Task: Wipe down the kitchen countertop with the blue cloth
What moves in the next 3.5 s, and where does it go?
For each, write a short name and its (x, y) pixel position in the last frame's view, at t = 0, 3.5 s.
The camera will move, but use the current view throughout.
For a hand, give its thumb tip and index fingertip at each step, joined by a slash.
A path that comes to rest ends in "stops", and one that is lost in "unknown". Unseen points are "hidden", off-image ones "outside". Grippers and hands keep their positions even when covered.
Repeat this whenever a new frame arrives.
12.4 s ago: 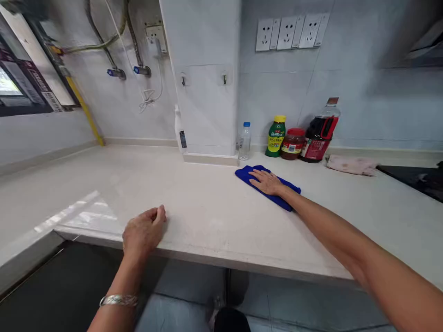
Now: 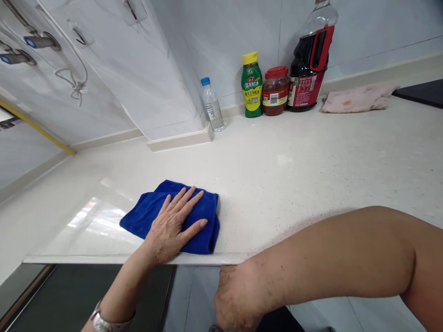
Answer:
blue cloth: (173, 217) (78, 234)
left hand: (204, 220)/(202, 193) (118, 209)/(112, 199)
right hand: (235, 321)/(236, 322) outside/(252, 325)

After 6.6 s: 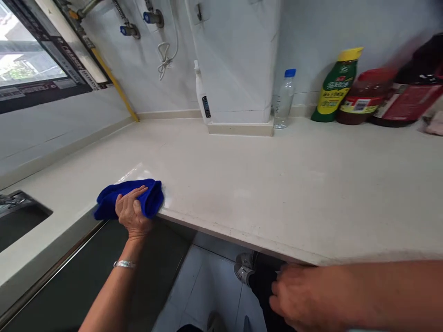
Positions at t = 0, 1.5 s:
blue cloth: (130, 198) (295, 243)
left hand: (135, 203)/(148, 191) (360, 270)/(381, 245)

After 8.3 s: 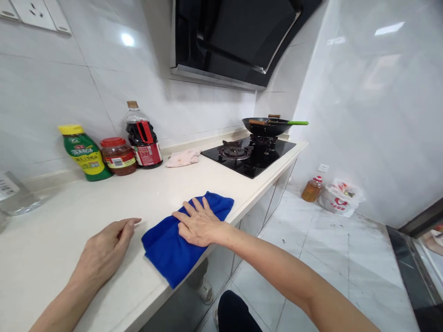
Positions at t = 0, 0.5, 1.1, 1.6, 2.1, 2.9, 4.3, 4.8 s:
blue cloth: (186, 236) (233, 204) (227, 209) (162, 244) (178, 198) (189, 206) (154, 191) (46, 248)
left hand: (134, 223)/(140, 223) (142, 229)/(146, 228) (145, 227)/(150, 226) (131, 229)/(138, 226) unknown
right hand: (177, 227)/(173, 214) (225, 198)/(219, 191) (215, 201)/(215, 192) (144, 238)/(140, 223) (169, 192)/(169, 186) (177, 201)/(178, 194) (141, 188)/(156, 182) (30, 251)/(41, 233)

